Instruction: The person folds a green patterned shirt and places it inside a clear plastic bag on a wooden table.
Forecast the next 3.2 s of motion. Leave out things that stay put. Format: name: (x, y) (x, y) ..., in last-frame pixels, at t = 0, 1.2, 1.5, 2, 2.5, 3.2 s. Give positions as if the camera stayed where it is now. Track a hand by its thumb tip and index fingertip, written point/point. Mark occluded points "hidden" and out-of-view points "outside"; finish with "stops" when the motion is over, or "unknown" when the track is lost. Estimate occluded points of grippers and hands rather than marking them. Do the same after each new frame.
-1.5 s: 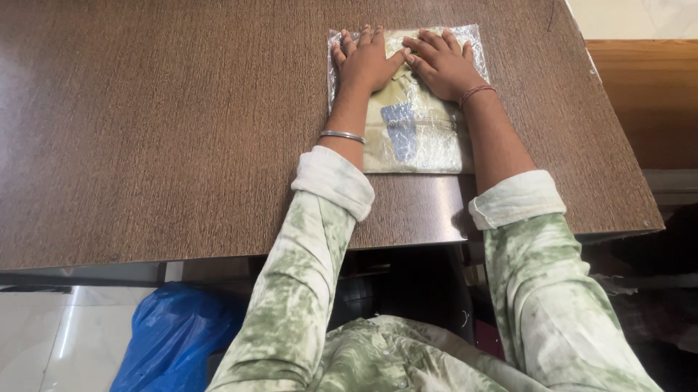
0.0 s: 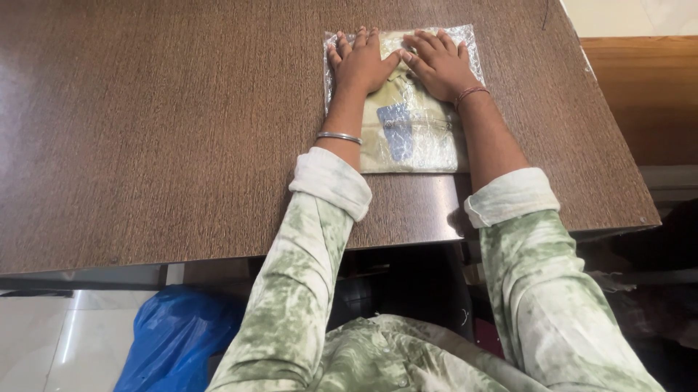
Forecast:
left hand: (400, 53)/(373, 26) (394, 40)/(362, 17) (395, 39)/(358, 13) (395, 40)/(357, 14) (392, 34)/(365, 19) (375, 54)/(362, 24)
right hand: (405, 58)/(405, 38) (414, 49)/(434, 17) (413, 50)/(431, 17) (415, 49)/(432, 18) (421, 41)/(434, 24) (417, 40)/(432, 10)

